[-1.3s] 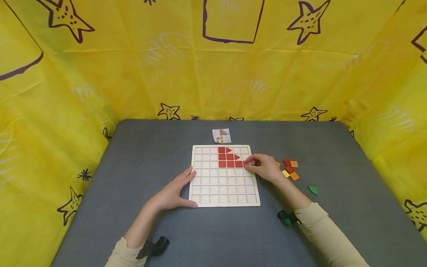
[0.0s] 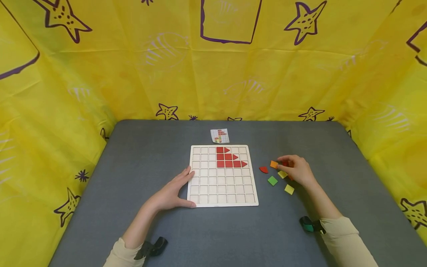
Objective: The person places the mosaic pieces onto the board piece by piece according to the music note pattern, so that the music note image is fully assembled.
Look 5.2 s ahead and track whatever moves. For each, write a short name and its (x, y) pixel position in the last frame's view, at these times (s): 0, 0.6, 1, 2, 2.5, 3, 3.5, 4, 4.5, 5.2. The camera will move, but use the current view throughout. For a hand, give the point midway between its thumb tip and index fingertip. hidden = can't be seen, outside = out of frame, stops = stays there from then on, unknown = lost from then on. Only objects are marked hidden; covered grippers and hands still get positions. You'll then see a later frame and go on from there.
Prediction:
orange square tile: (274, 164) (273, 164) (264, 161) (227, 170) (221, 172) stops
right hand: (277, 164) (276, 167) (266, 165) (226, 172) (221, 174) (221, 174) (228, 172) (250, 169) (271, 174) (273, 181)

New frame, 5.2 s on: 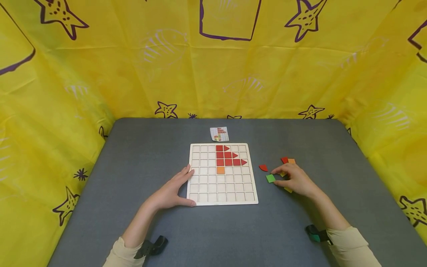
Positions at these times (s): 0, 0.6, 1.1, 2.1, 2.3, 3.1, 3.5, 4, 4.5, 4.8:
light green square tile: (270, 178) (265, 175) (241, 173) (221, 178) stops
right hand: (273, 180) (268, 179) (242, 177) (223, 180) (222, 180) (249, 173) (270, 172) (292, 174) stops

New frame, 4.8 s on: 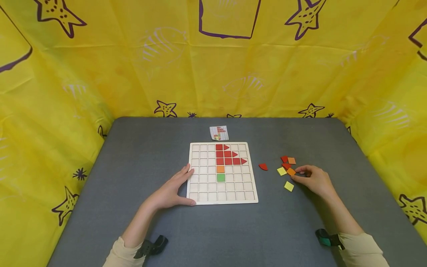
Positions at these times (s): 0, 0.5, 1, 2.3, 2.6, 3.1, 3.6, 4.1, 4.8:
orange square tile: (291, 172) (286, 169) (263, 167) (222, 185) stops
right hand: (293, 175) (288, 172) (265, 171) (223, 189) (222, 188) (230, 182) (262, 170) stops

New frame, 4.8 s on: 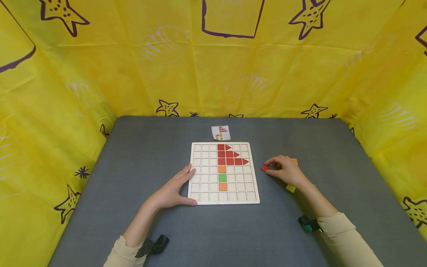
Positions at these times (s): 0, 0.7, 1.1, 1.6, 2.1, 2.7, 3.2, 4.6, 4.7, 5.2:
red quarter-circle tile: (264, 168) (252, 170) (235, 180) (224, 195) stops
yellow square tile: (283, 172) (283, 172) (283, 172) (283, 172) (283, 172) (283, 172) (283, 172) (282, 171) (281, 171) (274, 170)
right hand: (264, 170) (251, 172) (234, 183) (221, 198) (222, 197) (223, 196) (241, 184) (284, 174) (284, 174) (276, 174)

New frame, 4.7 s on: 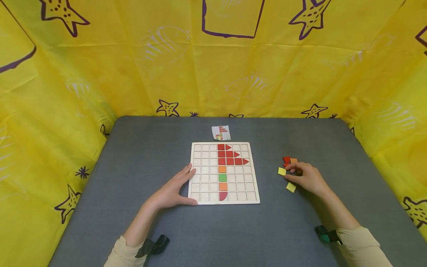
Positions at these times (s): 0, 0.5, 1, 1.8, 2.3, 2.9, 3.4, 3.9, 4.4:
yellow square tile: (282, 171) (274, 170) (248, 173) (215, 185) stops
right hand: (284, 174) (276, 174) (250, 176) (216, 188) (215, 189) (229, 184) (265, 182) (289, 190) (283, 187)

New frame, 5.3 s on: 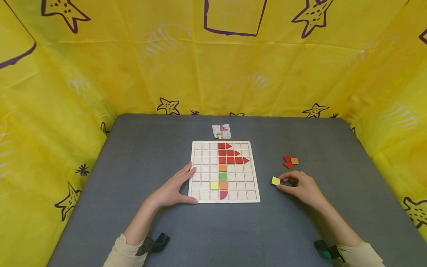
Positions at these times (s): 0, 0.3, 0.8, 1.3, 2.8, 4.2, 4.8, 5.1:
yellow square tile: (276, 181) (261, 179) (231, 186) (215, 194) stops
dark green quarter-circle tile: (313, 187) (313, 187) (313, 187) (313, 187) hidden (285, 180) (271, 177) (271, 178)
right hand: (277, 185) (262, 183) (231, 189) (216, 197) (283, 178) (286, 183) (273, 178) (291, 166)

